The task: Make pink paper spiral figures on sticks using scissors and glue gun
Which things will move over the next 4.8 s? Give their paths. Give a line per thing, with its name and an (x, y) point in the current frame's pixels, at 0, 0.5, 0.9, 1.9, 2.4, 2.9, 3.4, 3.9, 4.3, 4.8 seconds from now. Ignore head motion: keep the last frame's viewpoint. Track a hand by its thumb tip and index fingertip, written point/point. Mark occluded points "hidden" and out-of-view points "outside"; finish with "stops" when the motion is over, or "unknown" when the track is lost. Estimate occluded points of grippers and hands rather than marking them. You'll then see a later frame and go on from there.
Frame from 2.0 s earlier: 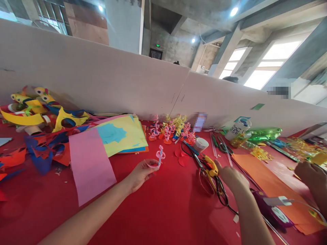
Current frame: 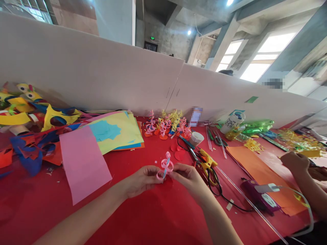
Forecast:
pink paper spiral figure on a stick: (166, 167) (166, 166) (166, 166) (164, 162) (158, 162) (162, 162) (160, 164) (162, 161) (164, 162) (164, 163)
left hand: (165, 181)/(164, 177) (165, 179)/(164, 177) (164, 179)/(164, 176) (164, 170)/(161, 157) (162, 167)/(158, 159) (160, 165)/(159, 158) (166, 173)/(158, 158) (162, 167)/(160, 157) (160, 168)/(162, 153) (163, 169)/(162, 154)

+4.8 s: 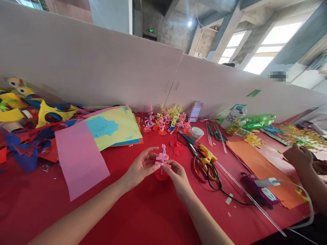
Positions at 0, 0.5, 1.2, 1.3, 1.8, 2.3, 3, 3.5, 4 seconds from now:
pink paper spiral figure on a stick: (162, 159) (162, 159) (160, 159) (160, 158) (161, 158) (159, 156) (160, 157) (161, 160) (157, 154)
left hand: (161, 165)/(159, 149) (161, 164)/(159, 151) (162, 169)/(163, 168) (162, 169)/(164, 166) (161, 168)/(163, 166) (160, 164)/(160, 164) (161, 167)/(159, 168) (163, 171)/(164, 169) (157, 163)/(155, 163)
right hand: (163, 165)/(163, 166) (163, 166)/(163, 166) (164, 164)/(161, 163) (167, 162)/(162, 162) (168, 160)/(163, 164) (168, 161)/(163, 160) (172, 160)/(168, 153) (173, 159)/(167, 155) (162, 166)/(162, 164)

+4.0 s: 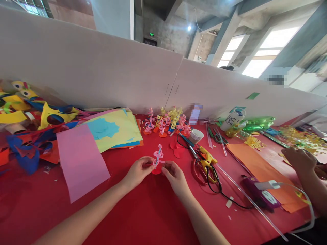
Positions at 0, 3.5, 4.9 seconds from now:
pink paper spiral figure on a stick: (158, 157) (141, 114) (141, 114)
pink paper sheet: (82, 161) (82, 161) (104, 186)
right hand: (162, 168)/(162, 166) (130, 181)/(119, 167) (159, 151)/(157, 149)

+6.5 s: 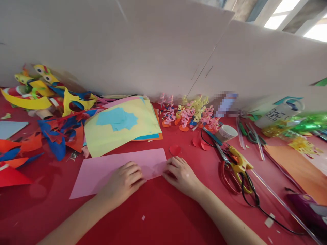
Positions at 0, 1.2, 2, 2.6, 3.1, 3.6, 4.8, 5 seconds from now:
pink paper sheet: (120, 172) (121, 172) (119, 172) (119, 172) (120, 172) (127, 180) (131, 179) (131, 179)
left hand: (146, 179)/(143, 182) (137, 177)/(141, 172) (135, 179)/(152, 180) (135, 179)/(153, 181) (136, 180)/(152, 181) (147, 187)/(148, 187) (122, 191)/(122, 193) (121, 192)/(119, 196)
right hand: (165, 172)/(165, 174) (166, 170)/(169, 174) (170, 165)/(170, 167) (160, 182)/(157, 181) (182, 171)/(176, 173) (159, 185)/(157, 187) (158, 192)/(141, 191) (149, 201)/(136, 192)

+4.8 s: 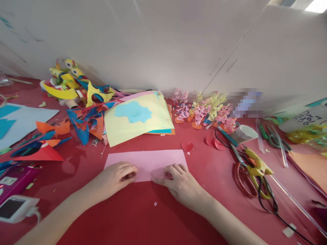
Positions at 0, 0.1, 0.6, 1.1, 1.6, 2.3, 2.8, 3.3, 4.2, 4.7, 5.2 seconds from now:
pink paper sheet: (146, 165) (147, 165) (146, 166) (146, 166) (146, 166) (146, 166) (145, 168) (190, 148) (196, 148) (184, 135) (176, 118)
left hand: (136, 176)/(136, 178) (135, 176)/(133, 180) (131, 180)/(129, 183) (120, 181)/(120, 183) (119, 180)/(116, 183) (104, 181)/(100, 185) (99, 169)/(106, 169) unknown
right hand: (169, 182)/(153, 179) (160, 188)/(149, 179) (145, 194)/(138, 184) (136, 200)/(130, 183) (128, 203)/(124, 184) (128, 202)/(122, 184) (135, 187)/(136, 180) (229, 122)/(225, 125) (255, 108)/(239, 114) (214, 119)/(207, 130) (203, 123)/(198, 135)

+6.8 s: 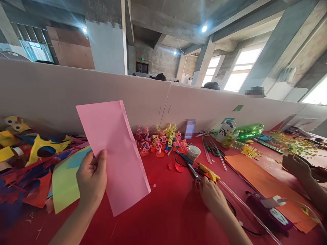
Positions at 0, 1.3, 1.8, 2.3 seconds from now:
pink paper sheet: (114, 154) (97, 153) (77, 149) (86, 149)
red-handled scissors: (197, 177) (150, 170) (134, 191) (134, 191)
left hand: (105, 151)/(108, 151) (81, 145)/(87, 146) (66, 147)/(70, 144) (75, 146)/(80, 147)
right hand: (201, 182)/(202, 185) (163, 178)/(151, 187) (150, 205)/(143, 218) (146, 209)/(146, 215)

